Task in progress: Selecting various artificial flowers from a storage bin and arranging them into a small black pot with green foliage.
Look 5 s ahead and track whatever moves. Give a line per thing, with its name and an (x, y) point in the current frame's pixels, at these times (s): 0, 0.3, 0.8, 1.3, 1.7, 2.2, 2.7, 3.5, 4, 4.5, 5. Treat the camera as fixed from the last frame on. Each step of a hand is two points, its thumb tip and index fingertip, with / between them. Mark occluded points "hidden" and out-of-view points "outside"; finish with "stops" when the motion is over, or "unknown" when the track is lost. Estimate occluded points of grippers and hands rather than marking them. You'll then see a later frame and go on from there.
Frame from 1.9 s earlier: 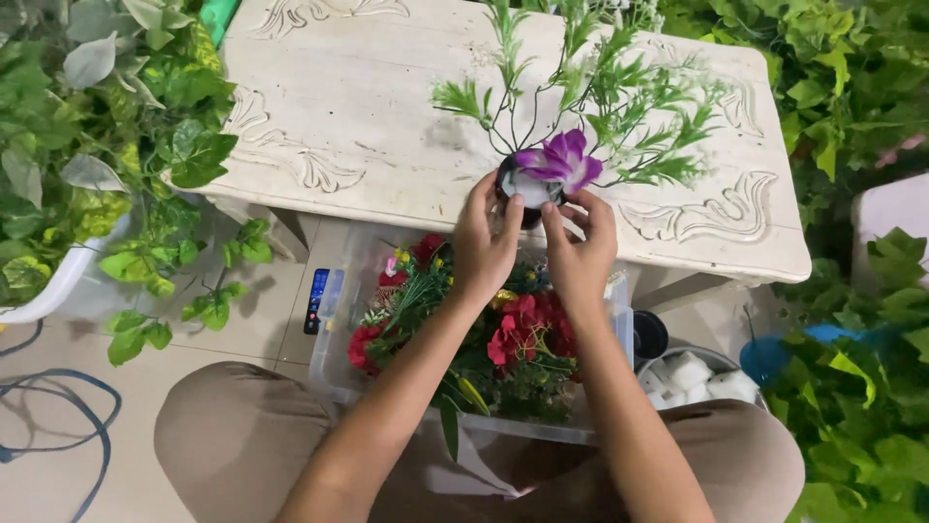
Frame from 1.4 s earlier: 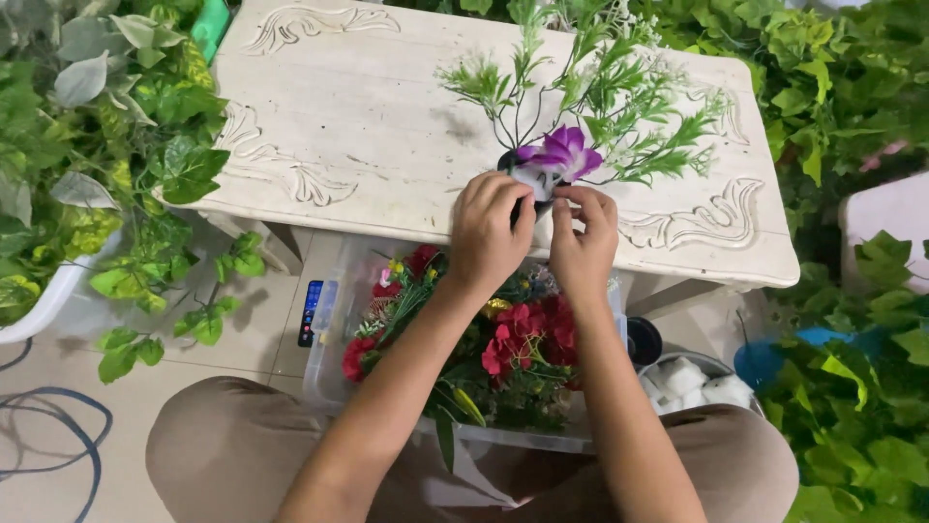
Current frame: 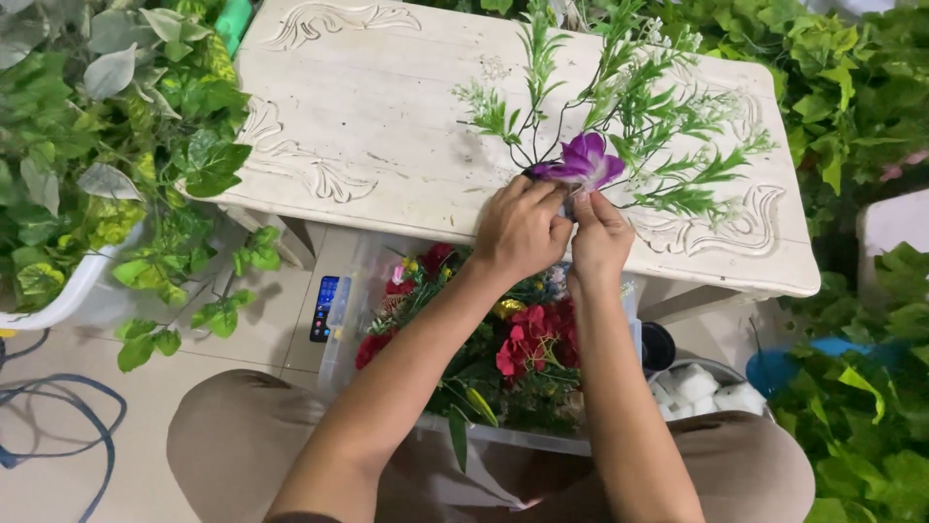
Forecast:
purple artificial flower: (584, 163) (583, 162) (572, 168) (571, 172) (581, 173) (593, 176) (583, 179) (594, 215) (591, 200) (610, 182) (597, 194)
left hand: (555, 212)/(566, 190) (557, 215)/(565, 193) (565, 234)/(564, 195) (562, 221)/(566, 205) (567, 223)/(567, 203) (573, 227)/(568, 202) (583, 224)/(567, 211) (582, 238)/(579, 221) (574, 228)/(568, 192) stops
right hand: (581, 194)/(583, 186) (585, 194)/(586, 186) (585, 203)/(588, 195) (586, 210)/(587, 209) (587, 202)/(585, 204) (588, 188)/(582, 201) (581, 213)/(587, 212) (581, 211)/(589, 213) (594, 225)/(599, 233) (600, 212)/(593, 220) (587, 206)/(597, 206)

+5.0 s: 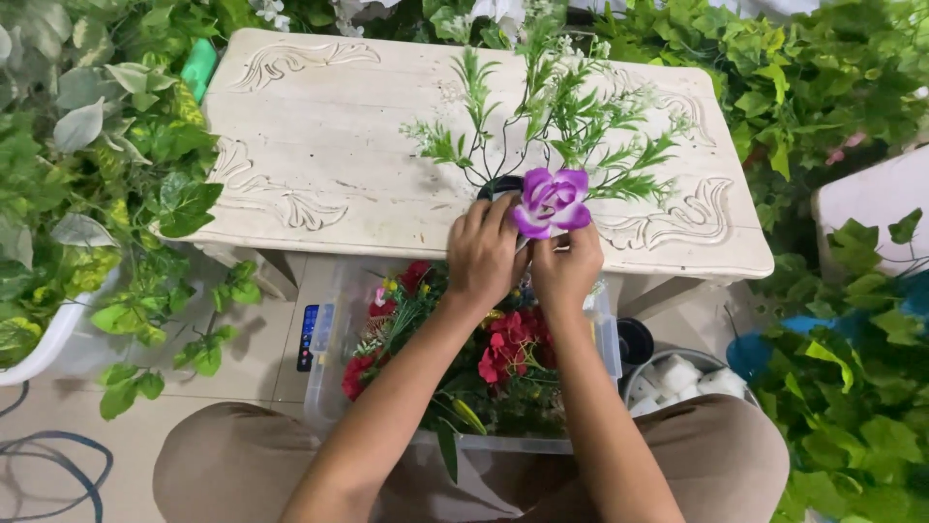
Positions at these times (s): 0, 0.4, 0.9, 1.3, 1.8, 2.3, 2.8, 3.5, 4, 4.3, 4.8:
purple artificial flower: (552, 202) (552, 186) (555, 201) (555, 199) (561, 203) (555, 205) (558, 205) (542, 211) (536, 206) (533, 202) (540, 187)
left hand: (532, 233)/(522, 200) (529, 228)/(521, 204) (521, 235)/(522, 215) (520, 232)/(521, 218) (518, 234)/(529, 232) (517, 242)/(525, 230) (491, 204)/(498, 202) (477, 187)/(486, 171) (483, 184)/(492, 169) (487, 203)/(496, 174) (493, 209)/(494, 196)
right hand: (544, 214)/(553, 213) (539, 220)/(546, 213) (537, 228)/(546, 218) (550, 224)/(554, 217) (554, 218)/(563, 209) (537, 228)/(549, 216) (539, 233)/(528, 219) (527, 236)/(520, 223) (523, 235)/(526, 212) (524, 231)/(531, 206) (525, 225)/(529, 207)

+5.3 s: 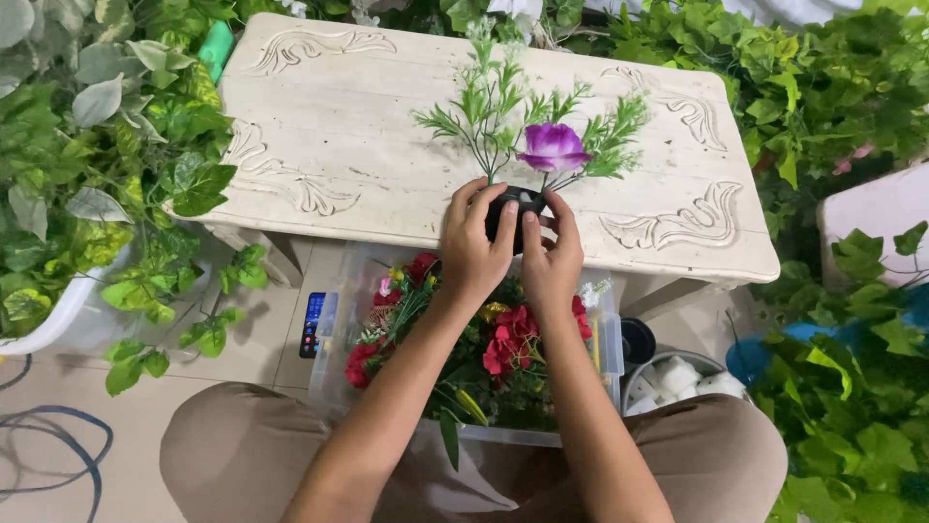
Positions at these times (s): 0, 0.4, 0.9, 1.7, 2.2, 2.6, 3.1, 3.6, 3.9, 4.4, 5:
small black pot with green foliage: (515, 215) (512, 217) (477, 243) stops
purple artificial flower: (553, 147) (551, 143) (531, 160) stops
large red artificial flower cluster: (514, 338) (514, 338) (514, 338) (536, 330) (537, 327) (527, 329) (500, 314) (473, 312) (473, 307) (478, 301) (484, 306)
green sprig with yellow buds: (415, 295) (415, 295) (415, 295) (429, 296) (432, 295) (431, 298) (436, 302) (420, 301) (407, 307) (414, 302) (402, 304)
leafy stem with yellow-green lily bud: (466, 404) (466, 404) (466, 404) (466, 404) (466, 404) (466, 404) (466, 404) (466, 404) (450, 407) (423, 355) (381, 344)
left hand: (516, 204)/(506, 184) (516, 212)/(490, 175) (511, 238)/(481, 197) (452, 341)/(454, 319) (429, 336)/(425, 312) (409, 310)/(411, 289) (421, 313)/(413, 314) (413, 317)/(401, 286) (465, 393)/(464, 348) (405, 349)/(413, 320) (478, 374)/(493, 342)
right hand: (528, 215)/(545, 195) (521, 221)/(555, 195) (521, 244)/(547, 215) (473, 362)/(478, 340) (479, 349)/(491, 326) (460, 355)/(462, 341) (485, 317)/(489, 298) (494, 314)/(498, 310) (489, 327)/(488, 319) (490, 339)/(489, 322) (495, 341)/(493, 335)

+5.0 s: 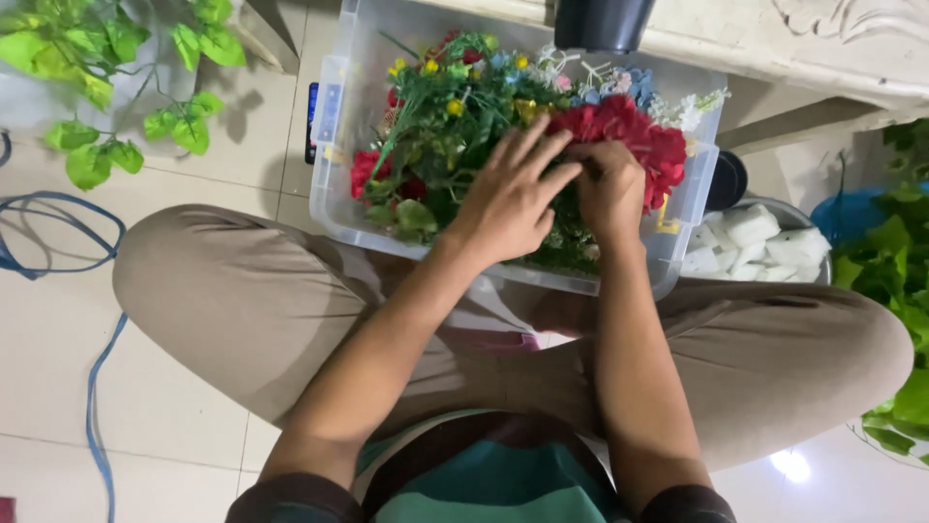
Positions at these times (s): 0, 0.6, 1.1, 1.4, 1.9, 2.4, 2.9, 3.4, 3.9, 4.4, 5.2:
small black pot with green foliage: (601, 20) (601, 20) (601, 20) (601, 20) (601, 20) (601, 20) (601, 20) (601, 20) (601, 20) outside (635, 56)
red artificial hydrangea head: hidden hidden (634, 154) (613, 161) (660, 118) (573, 131) (569, 144) (571, 137) (617, 152) (658, 153) (689, 169)
large red artificial flower cluster: (621, 139) (632, 121) (644, 67) (644, 67) (644, 67) (644, 67) (644, 67) (644, 67) (644, 67) hidden hidden
green sprig with yellow buds: (453, 99) (457, 100) (464, 88) (452, 84) (466, 98) (481, 81) stops
left hand: (544, 205)/(575, 167) (510, 186)/(532, 156) (490, 153)/(485, 118) (482, 145)/(470, 97) (528, 214)/(527, 164) (546, 168)/(556, 126) (535, 157)/(550, 110) (558, 164)/(576, 144) (545, 96)/(564, 71) (720, 10)/outside (661, 110)/(588, 2)
right hand: (571, 161)/(571, 153) (624, 167)/(609, 152) (606, 175)/(663, 136) (601, 179)/(625, 161) (656, 129)/(677, 117) (565, 152)/(597, 117) (623, 136)/(627, 122) (571, 162)/(603, 90) (595, 150)/(639, 105) (632, 150)/(689, 104) (631, 169)/(719, 63)

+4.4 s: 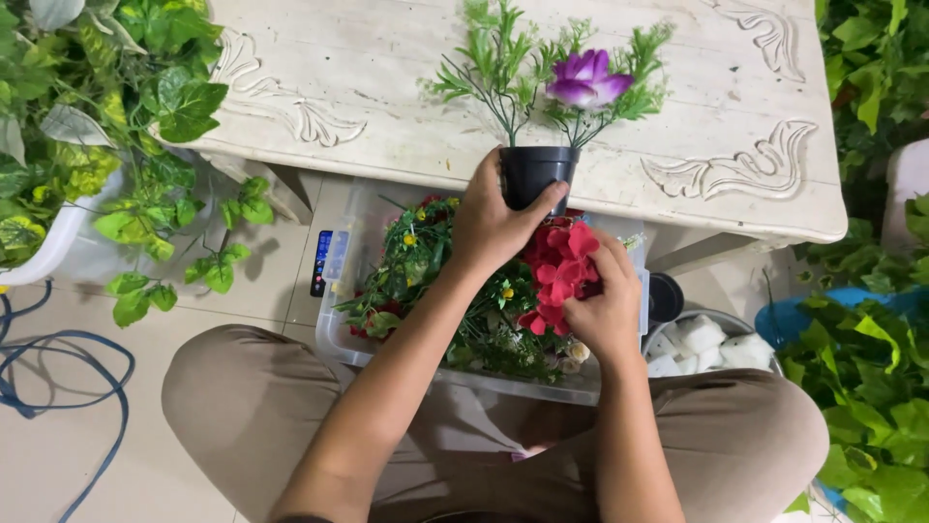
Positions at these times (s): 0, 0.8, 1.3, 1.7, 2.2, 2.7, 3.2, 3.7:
small black pot with green foliage: (537, 176) (516, 214) (532, 236) (529, 245) stops
purple artificial flower: (586, 80) (601, 176) (614, 182) (626, 204) (624, 205) (625, 213) stops
red artificial hydrangea head: (560, 270) (559, 278) (610, 247) (562, 257) (570, 246) (550, 259) stops
left hand: (569, 188)/(506, 152) (551, 243)/(499, 182) (552, 266)/(516, 192) (567, 286)/(524, 210) (567, 280)/(523, 209) (568, 282)/(522, 210) stops
right hand: (543, 269)/(572, 238) (526, 280)/(559, 219) (581, 252)/(600, 221) (554, 253)/(572, 222) (559, 248)/(574, 225) (551, 261)/(561, 246) (557, 258)/(562, 261) (566, 264)/(566, 267)

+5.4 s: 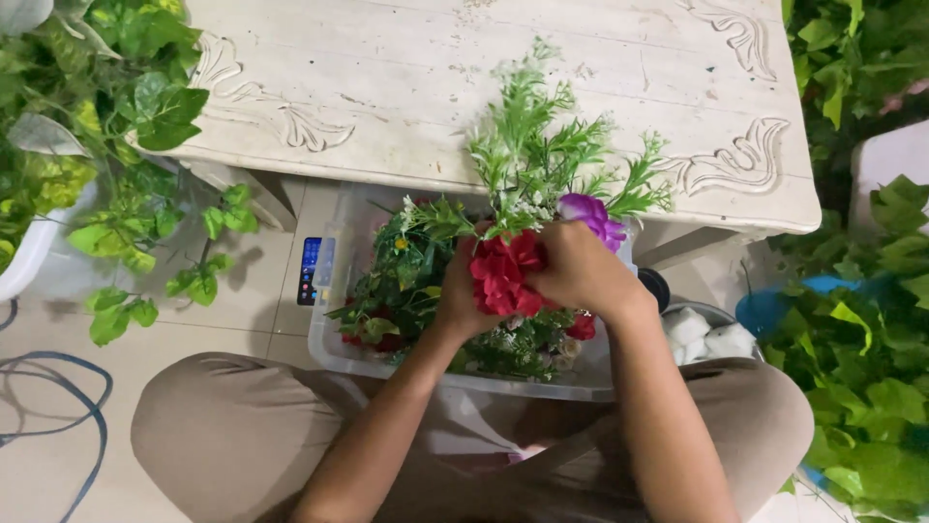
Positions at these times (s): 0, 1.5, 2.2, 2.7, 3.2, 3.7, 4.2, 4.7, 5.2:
small black pot with green foliage: (496, 270) (498, 275) (503, 281) (512, 268) (513, 275) (516, 282) (513, 291) (518, 283) (517, 277)
purple artificial flower: (592, 219) (593, 233) (600, 244) (617, 217) (621, 226) (619, 234) (604, 259) (621, 259) (621, 251)
red artificial hydrangea head: (507, 272) (497, 277) (501, 273) (524, 259) (526, 261) (532, 272) (524, 305) (526, 295) (524, 287)
left hand: (530, 298)/(496, 225) (541, 306)/(504, 254) (543, 297)/(508, 282) (545, 291)/(538, 265) (551, 298)/(519, 275) (547, 295)/(515, 283) (548, 298)/(530, 277) (552, 301)/(545, 261) (544, 298)/(533, 267)
right hand: (533, 281)/(548, 278) (528, 280)/(538, 276) (533, 273)/(542, 279) (569, 269)/(552, 255) (574, 279)/(560, 261) (576, 291)/(566, 272) (532, 304)/(536, 270) (550, 297)/(537, 272) (553, 276)/(554, 268)

